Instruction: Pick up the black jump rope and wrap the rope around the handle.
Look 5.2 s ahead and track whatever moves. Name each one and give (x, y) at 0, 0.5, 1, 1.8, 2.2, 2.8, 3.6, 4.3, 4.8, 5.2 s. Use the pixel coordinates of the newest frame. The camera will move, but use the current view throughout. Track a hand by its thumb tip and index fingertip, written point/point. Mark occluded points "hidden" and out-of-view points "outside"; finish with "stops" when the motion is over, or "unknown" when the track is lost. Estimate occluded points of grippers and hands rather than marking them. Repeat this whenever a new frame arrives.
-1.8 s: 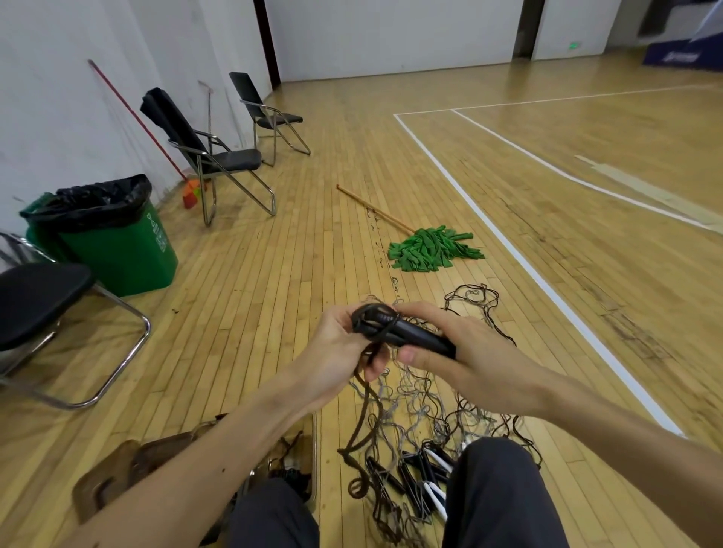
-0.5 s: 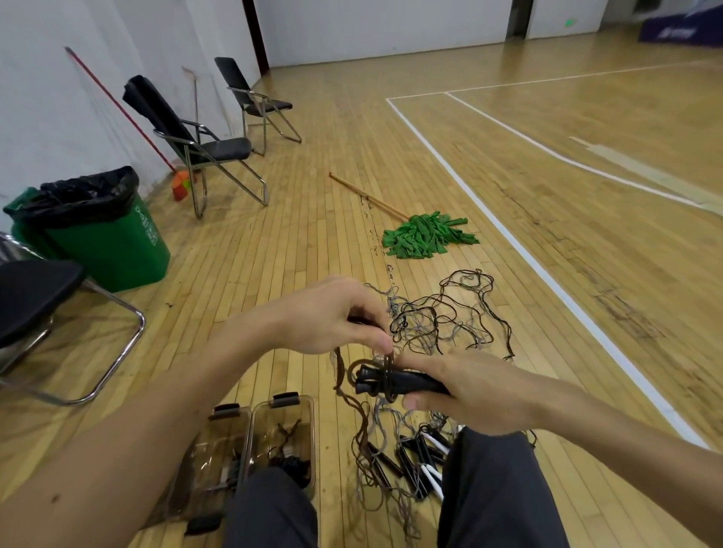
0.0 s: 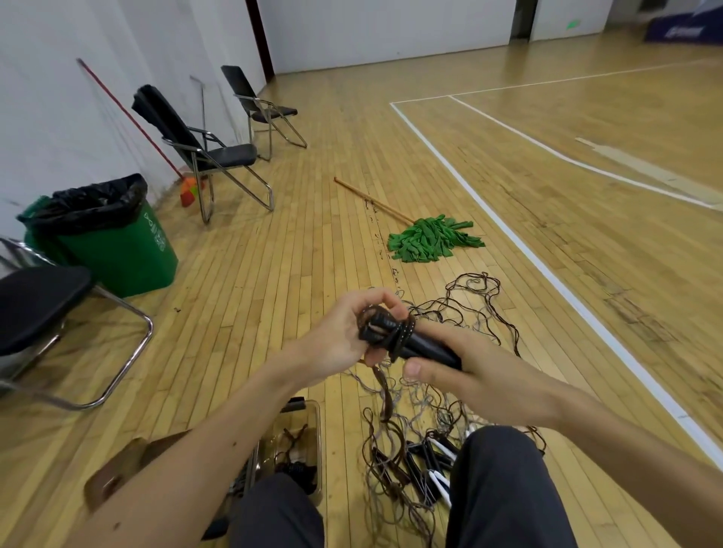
black jump rope: (404, 339) (416, 318) (422, 315) (402, 426) (398, 409) (394, 354) (411, 358) (371, 414) (365, 348) (398, 258)
left hand: (393, 333)/(403, 331) (400, 319)/(416, 349) (413, 362)/(399, 376) (423, 396)/(401, 393) (425, 364)/(405, 380) (397, 378)/(408, 374) (399, 374)/(386, 373) (380, 365)/(375, 365) (368, 330)/(375, 343) (369, 327)/(370, 374)
right hand: (403, 367)/(389, 356) (413, 338)/(409, 319) (417, 329)/(418, 325) (403, 443)/(437, 446) (399, 440)/(441, 439) (403, 396)/(409, 390) (406, 375)/(414, 371) (377, 439)/(401, 436) (383, 386)/(391, 386) (407, 290)/(407, 288)

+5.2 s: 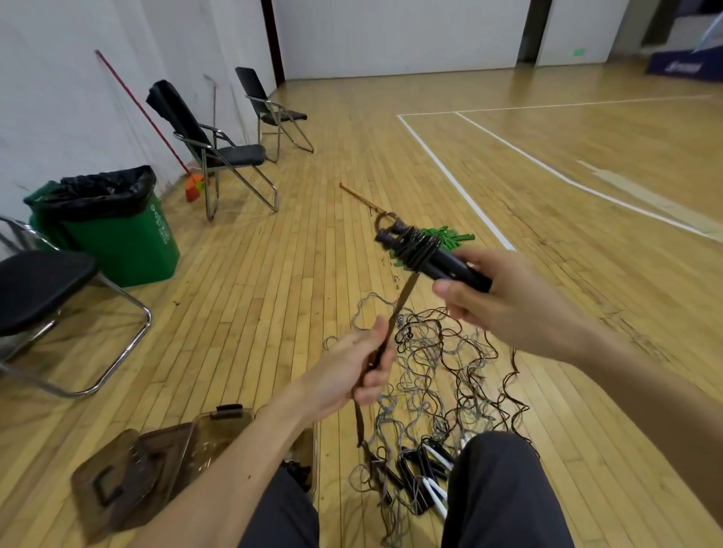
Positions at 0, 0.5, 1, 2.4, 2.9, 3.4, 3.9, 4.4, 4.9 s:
black jump rope: (426, 254) (417, 350) (363, 380) (408, 309) (371, 389) (347, 361) (374, 304) (394, 316) (392, 376)
left hand: (392, 319)/(391, 364) (411, 343)/(376, 351) (395, 296)/(344, 320) (392, 335)/(370, 350) (394, 320)/(389, 329) (365, 309)/(362, 318) (365, 318)/(366, 355) (385, 358)/(385, 374) (382, 386)/(372, 378)
right hand: (434, 284)/(434, 282) (420, 370)/(434, 375) (384, 401)/(415, 403) (412, 324)/(422, 327) (384, 403)/(407, 400) (362, 392)/(382, 391) (381, 339)/(383, 345) (398, 339)/(398, 342) (395, 393)/(405, 398)

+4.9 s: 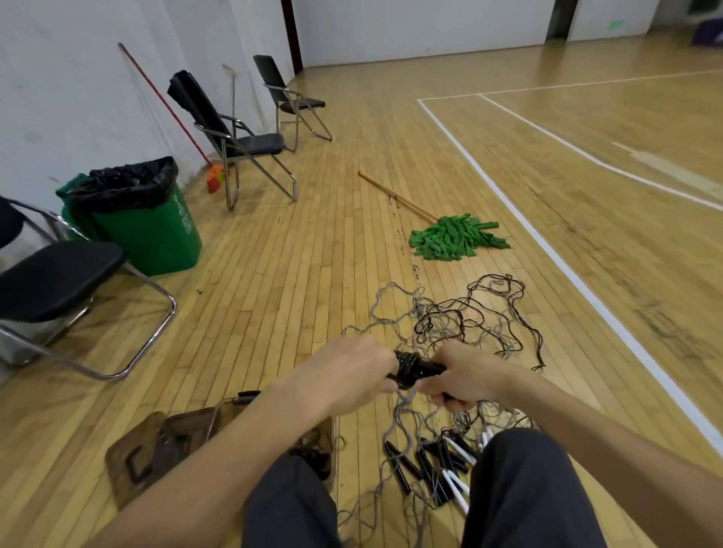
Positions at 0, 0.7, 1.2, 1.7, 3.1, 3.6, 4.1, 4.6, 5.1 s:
black jump rope: (413, 368) (392, 424) (382, 327) (418, 310) (381, 380) (411, 308) (410, 358) (396, 428) (381, 401)
left hand: (403, 380)/(392, 370) (418, 395)/(414, 376) (373, 336)/(376, 359) (412, 373)/(405, 388) (417, 343)/(417, 355) (404, 347)/(406, 373) (412, 388)/(392, 382) (439, 428)/(428, 404) (438, 374)/(436, 371)
right hand: (417, 386)/(427, 392) (412, 444)/(441, 444) (398, 362)/(398, 371) (422, 334)/(432, 347) (416, 430)/(411, 423) (416, 344)/(420, 362) (412, 390)/(424, 400) (415, 463)/(437, 462) (397, 450)/(424, 445)

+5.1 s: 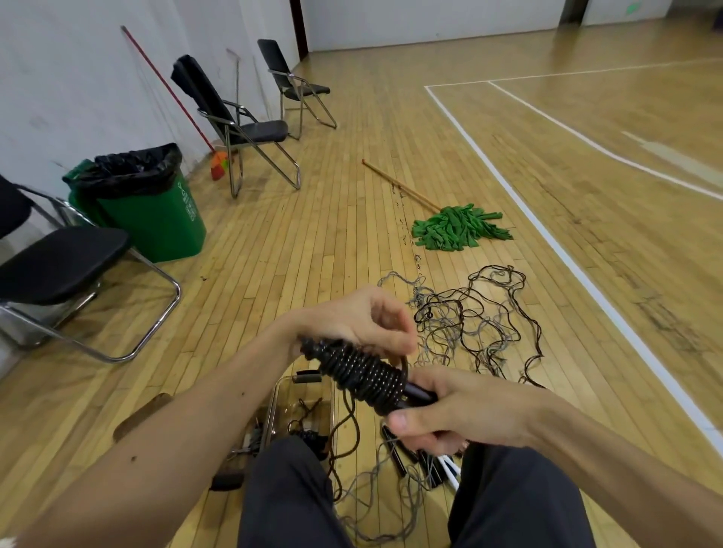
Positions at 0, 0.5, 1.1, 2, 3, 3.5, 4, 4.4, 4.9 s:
black jump rope: (369, 379) (402, 300) (418, 297) (382, 375) (434, 294) (426, 330) (400, 377) (384, 376) (387, 338)
left hand: (424, 355)/(423, 352) (394, 317)/(405, 325) (415, 309)/(400, 344) (428, 372)/(411, 353) (417, 330)/(416, 356) (417, 348)/(396, 351) (433, 341)/(407, 326) (425, 340)/(386, 329) (379, 329)/(383, 334)
right hand: (382, 424)/(408, 420) (397, 334)/(397, 344) (398, 339)/(411, 338) (368, 404)/(395, 410) (421, 290)/(439, 323) (410, 322)/(434, 349) (422, 307)/(409, 369) (365, 397)/(402, 390) (382, 378)/(389, 362)

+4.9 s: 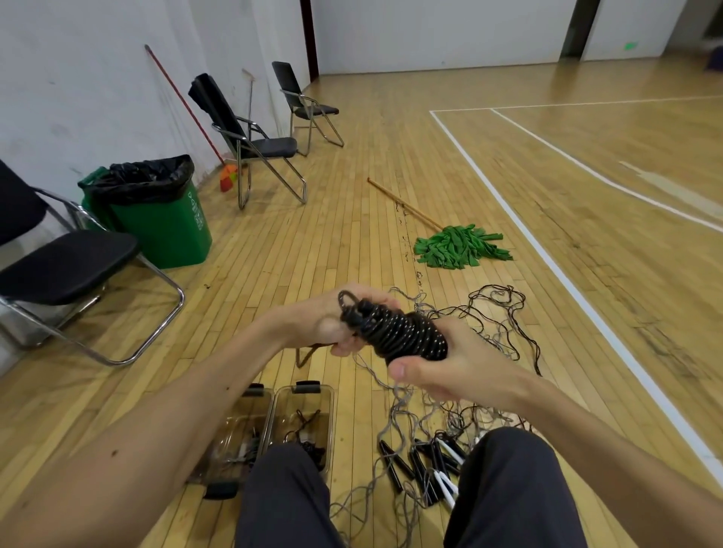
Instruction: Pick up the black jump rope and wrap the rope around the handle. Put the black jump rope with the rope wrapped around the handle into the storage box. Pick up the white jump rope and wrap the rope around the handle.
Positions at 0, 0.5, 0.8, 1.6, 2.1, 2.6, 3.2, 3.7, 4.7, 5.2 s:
black jump rope: (398, 334) (412, 300) (402, 330) (337, 366) (253, 375) (223, 437) (237, 453) (238, 440) stops
white-handled jump rope with gray cord: (446, 488) (446, 488) (446, 488) (446, 488) (446, 488) (446, 488) (446, 488) (446, 488) (446, 488) (423, 454)
left hand: (387, 333)/(390, 337) (390, 344)/(391, 338) (397, 357)/(380, 340) (343, 316)/(340, 329) (229, 359)/(251, 371) (223, 430)/(225, 434) (237, 446)/(236, 448) (287, 389)/(289, 391) (379, 473)/(379, 466) (375, 407)/(368, 405)
right hand: (390, 375)/(395, 363) (394, 319)/(402, 336) (379, 351)/(407, 356) (330, 352)/(361, 386) (242, 355)/(249, 402) (227, 431)/(227, 429) (235, 456)/(233, 462) (290, 388)/(288, 399) (389, 471)/(397, 463) (394, 418)/(386, 412)

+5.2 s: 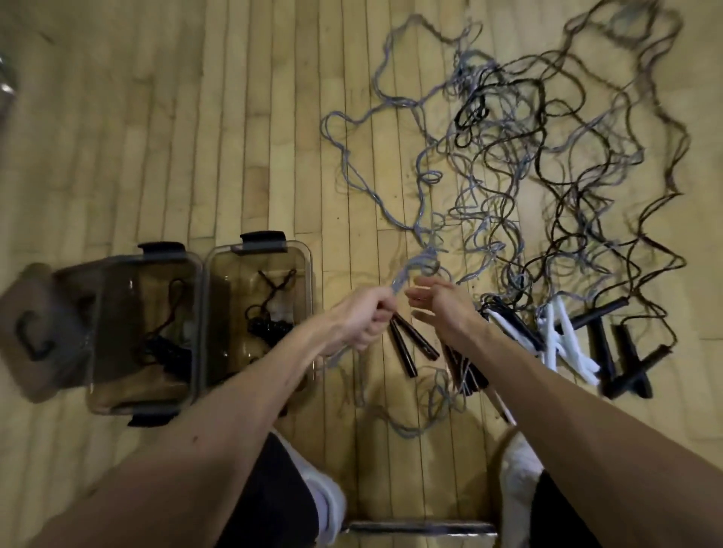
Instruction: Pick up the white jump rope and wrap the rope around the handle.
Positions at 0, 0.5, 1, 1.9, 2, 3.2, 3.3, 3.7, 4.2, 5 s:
white-handled jump rope with gray cord: (497, 401) outside hidden hidden hidden hidden hidden hidden hidden hidden
left hand: (393, 301)/(381, 310) (269, 185)/(190, 205) unknown
right hand: (425, 299)/(411, 289) (388, 323)/(368, 311) unknown

